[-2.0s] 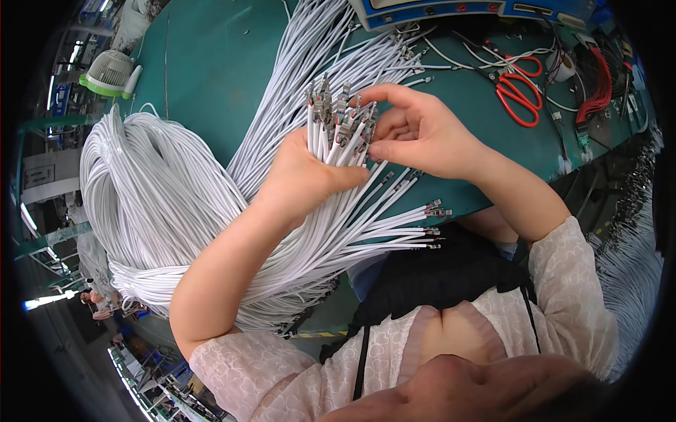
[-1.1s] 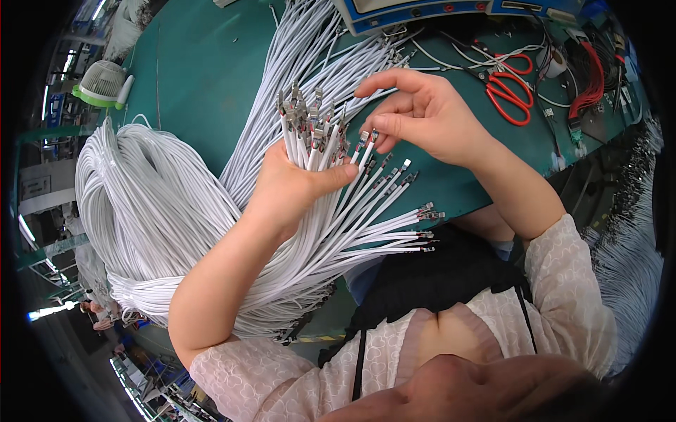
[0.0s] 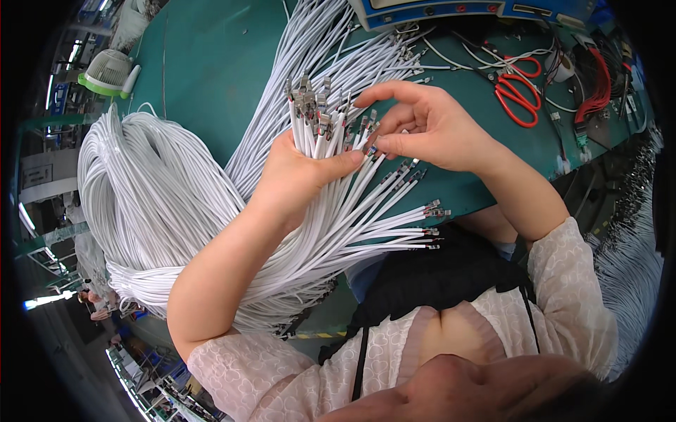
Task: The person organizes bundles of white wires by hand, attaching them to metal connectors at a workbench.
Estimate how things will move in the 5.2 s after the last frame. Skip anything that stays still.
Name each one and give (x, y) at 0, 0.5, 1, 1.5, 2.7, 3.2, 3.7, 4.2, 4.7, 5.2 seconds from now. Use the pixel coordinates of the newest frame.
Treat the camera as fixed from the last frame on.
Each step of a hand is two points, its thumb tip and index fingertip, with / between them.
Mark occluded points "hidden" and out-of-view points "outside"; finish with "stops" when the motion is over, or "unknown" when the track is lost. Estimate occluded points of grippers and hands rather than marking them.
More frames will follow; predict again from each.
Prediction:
right hand: (385, 145)/(362, 106) (388, 121)/(373, 98) (386, 134)/(369, 108) (387, 145)/(365, 106) (389, 110)/(374, 87) (387, 121)/(373, 98) (387, 118)/(373, 97) (385, 132)/(370, 106) stops

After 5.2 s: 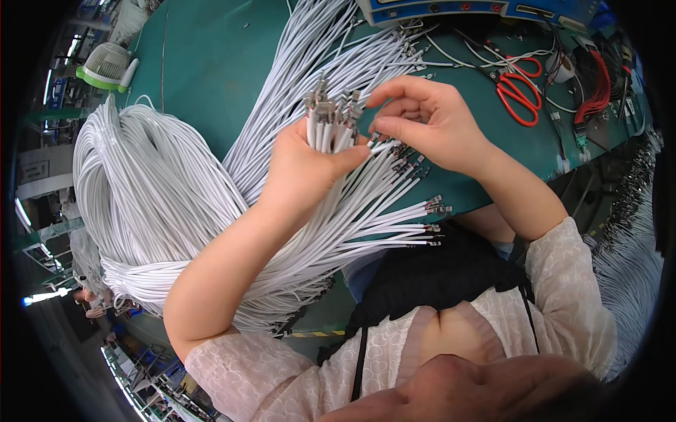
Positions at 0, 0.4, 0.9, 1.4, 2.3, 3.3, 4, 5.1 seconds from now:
left hand: (366, 149)/(357, 132) (360, 156)/(351, 134) (367, 159)/(361, 136) (360, 153)/(336, 140) (364, 146)/(355, 133) stops
right hand: (384, 125)/(370, 100) (377, 137)/(359, 92) (383, 132)/(364, 93) (384, 140)/(362, 93) (390, 115)/(373, 80) (389, 114)/(372, 80) (382, 124)/(364, 81) (381, 127)/(363, 88)

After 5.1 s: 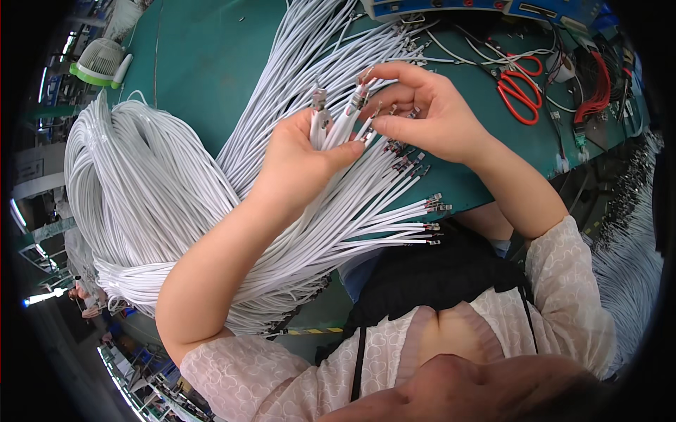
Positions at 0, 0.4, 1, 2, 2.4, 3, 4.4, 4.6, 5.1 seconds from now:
left hand: (361, 147)/(354, 130) (356, 135)/(342, 123) (366, 131)/(350, 125) (365, 132)/(351, 124) (370, 127)/(359, 117) (362, 125)/(334, 137) (361, 134)/(339, 117) (357, 135)/(332, 117) (364, 140)/(344, 127)
right hand: (381, 122)/(363, 82) (383, 119)/(368, 80) (384, 118)/(370, 77) (392, 104)/(378, 67) (392, 104)/(377, 63) (395, 98)/(379, 59) (395, 101)/(383, 82) (393, 109)/(380, 87) (385, 129)/(364, 91)

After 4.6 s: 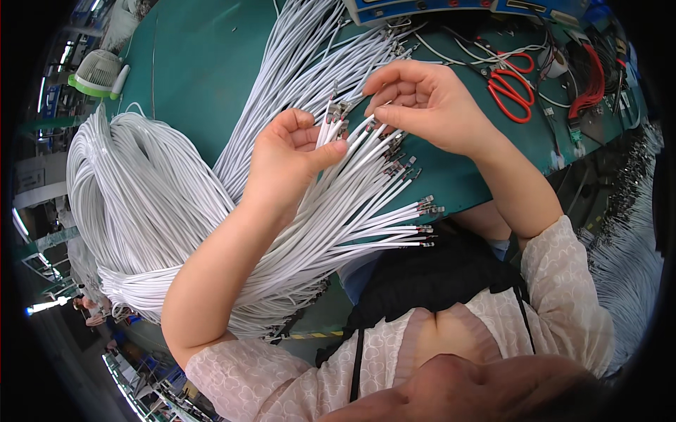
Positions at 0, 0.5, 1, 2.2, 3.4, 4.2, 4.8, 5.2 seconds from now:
bundle of white cables with metal connectors: (296, 253) (293, 255) (294, 256) (296, 255) (296, 257) (265, 282) (231, 273) outside
left hand: (347, 143)/(322, 125) (354, 147)/(334, 135) (346, 134)/(323, 117) (361, 149)/(347, 122) (351, 151)/(338, 131) (279, 168)/(266, 110) (127, 266)/(107, 257) outside
right hand: (380, 115)/(368, 94) (373, 135)/(352, 98) (375, 129)/(359, 93) (378, 125)/(358, 92) (383, 119)/(360, 77) (376, 130)/(354, 96) (331, 143)/(327, 137) (425, 218)/(428, 211)

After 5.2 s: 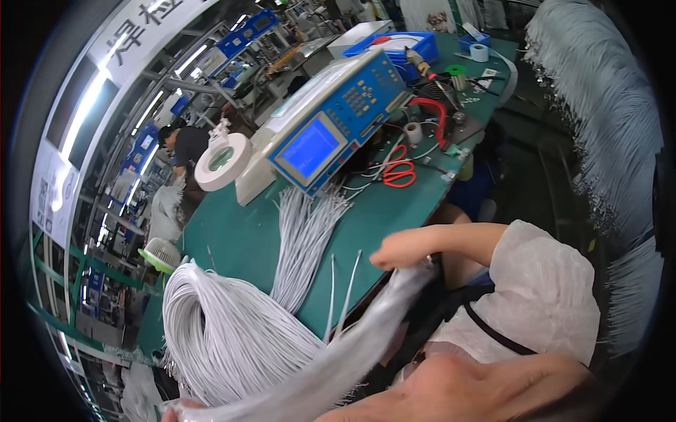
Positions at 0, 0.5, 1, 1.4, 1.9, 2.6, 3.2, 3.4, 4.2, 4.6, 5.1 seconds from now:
bundle of white cables with metal connectors: (312, 385) (333, 249) (432, 225) (445, 221) stops
single white cable with connector: (350, 290) (458, 188) (490, 163) (503, 167) (498, 154) (484, 150) (479, 145) stops
thin solder wire: hidden hidden hidden hidden hidden (505, 145) (494, 96) stops
left hand: (191, 396)/(172, 410) (247, 230)/(246, 209) (419, 219)/(437, 197) (506, 149)/(502, 140) (485, 138)/(472, 137) (466, 127)/(453, 129) (462, 123)/(448, 128) stops
right hand: (388, 269)/(387, 264) (497, 143)/(494, 139) (517, 126)/(516, 123) (506, 134)/(506, 128) (497, 159)/(496, 149) (503, 166)/(500, 162) (478, 123)/(478, 120) (476, 119)/(474, 114) stops

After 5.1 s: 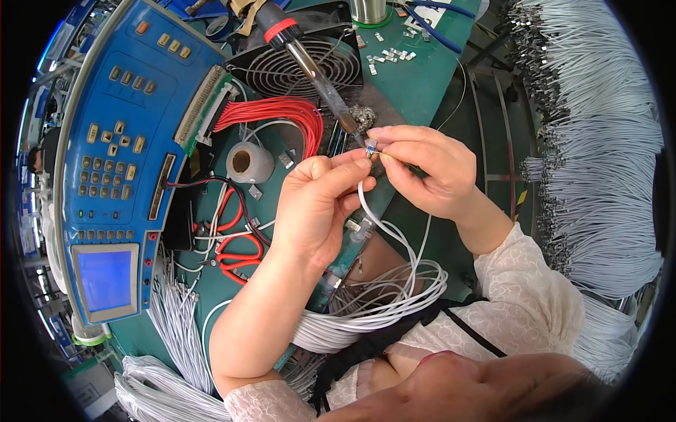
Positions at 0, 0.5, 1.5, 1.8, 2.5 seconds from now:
bundle of white cables with metal connectors: (322, 333) (322, 333) (322, 333) (322, 333) (234, 365)
single white cable with connector: (394, 237) (391, 235) (404, 250) (402, 298) hidden
left hand: (361, 162)/(321, 189) (356, 161)/(315, 188) (387, 187)/(352, 216) (425, 225)/(401, 239) (279, 364)/(276, 364)
right hand: (390, 155)/(389, 148) (384, 152)/(385, 145) (428, 159)/(433, 141) (414, 271)/(412, 256) (349, 356)/(318, 332)

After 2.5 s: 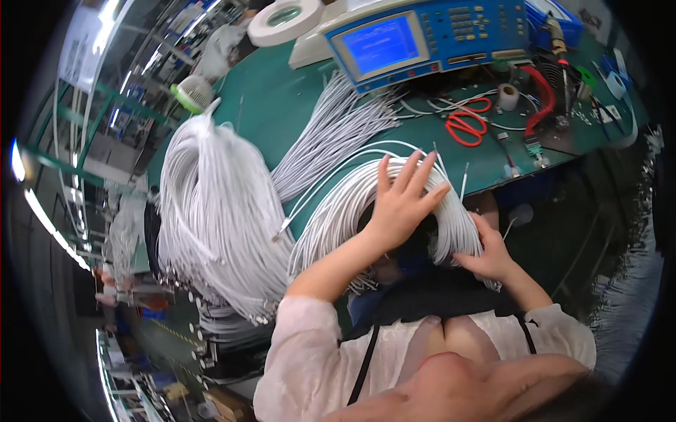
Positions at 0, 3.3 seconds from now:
bundle of white cables with metal connectors: (375, 181) (493, 255)
left hand: (431, 199)/(445, 188) (518, 233)/(513, 231)
right hand: (459, 254)/(463, 213) (508, 272)/(500, 264)

